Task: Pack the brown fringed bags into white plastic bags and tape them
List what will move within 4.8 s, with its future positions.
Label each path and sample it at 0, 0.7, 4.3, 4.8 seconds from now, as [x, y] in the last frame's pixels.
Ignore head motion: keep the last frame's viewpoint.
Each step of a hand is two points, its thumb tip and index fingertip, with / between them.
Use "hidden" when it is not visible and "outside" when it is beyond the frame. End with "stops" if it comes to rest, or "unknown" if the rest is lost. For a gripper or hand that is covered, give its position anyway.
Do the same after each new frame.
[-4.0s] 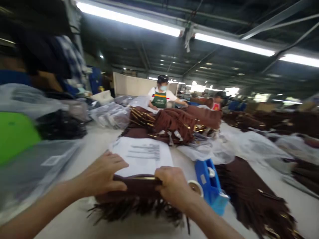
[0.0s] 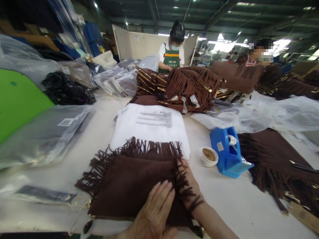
brown fringed bag: [137, 186] [139, 184] [136, 177] [132, 175]
dark strap in clear plastic sleeve: [44, 195] [44, 195] [68, 226] [63, 225]
left hand: [172, 223]/[174, 194] [86, 192]/[93, 178] [80, 162]/[110, 159] [76, 162]/[104, 158]
right hand: [179, 168]/[178, 160] [148, 177]/[148, 168] [138, 169]/[134, 160] [117, 146]/[103, 145]

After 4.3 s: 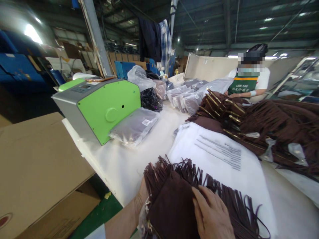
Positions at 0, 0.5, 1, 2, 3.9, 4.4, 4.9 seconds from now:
brown fringed bag: [192, 209] [183, 201] [202, 216] [215, 231] [223, 161] [215, 192] [205, 233]
dark strap in clear plastic sleeve: [145, 218] [142, 213] [146, 225] stops
right hand: [195, 202]/[192, 187] [180, 162]/[168, 154] [199, 229]/[200, 209] outside unknown

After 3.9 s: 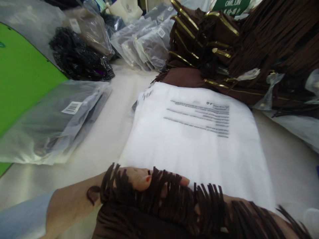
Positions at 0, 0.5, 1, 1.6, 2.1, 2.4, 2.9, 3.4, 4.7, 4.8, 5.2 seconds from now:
white plastic bag with printed text: [194, 139] [194, 139] [194, 139] [194, 139] [191, 146] [192, 145] [193, 140] [190, 144] [192, 163] [193, 164] [188, 167]

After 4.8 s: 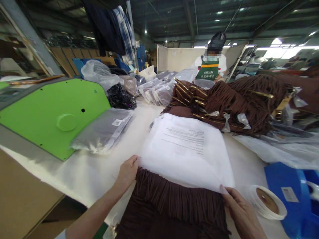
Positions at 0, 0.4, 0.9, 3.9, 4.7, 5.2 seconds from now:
brown fringed bag: [174, 212] [174, 212] [175, 223] [178, 223] [177, 228] [181, 196]
white plastic bag with printed text: [187, 150] [185, 152] [184, 161] [185, 167] [184, 167] [189, 147]
left hand: [140, 159]/[141, 164] [141, 166]/[142, 173] [143, 177]/[143, 175] [142, 181]/[141, 175] [143, 199]/[138, 188] [157, 160]/[151, 154]
right hand: [220, 187]/[217, 189] [223, 192]/[215, 194] [229, 204]/[220, 203] unknown

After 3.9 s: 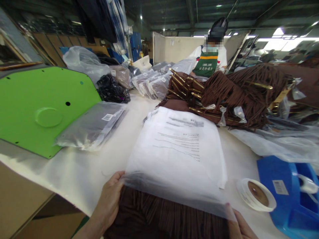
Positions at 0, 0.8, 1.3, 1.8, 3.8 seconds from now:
brown fringed bag: [169, 218] [168, 222] [173, 191] [173, 193] [163, 173]
white plastic bag with printed text: [177, 163] [176, 162] [182, 142] [180, 143] [193, 149]
left hand: [132, 178]/[131, 172] [132, 196]/[129, 185] [149, 156]/[142, 150] [153, 188]/[155, 171] [154, 177]/[158, 170]

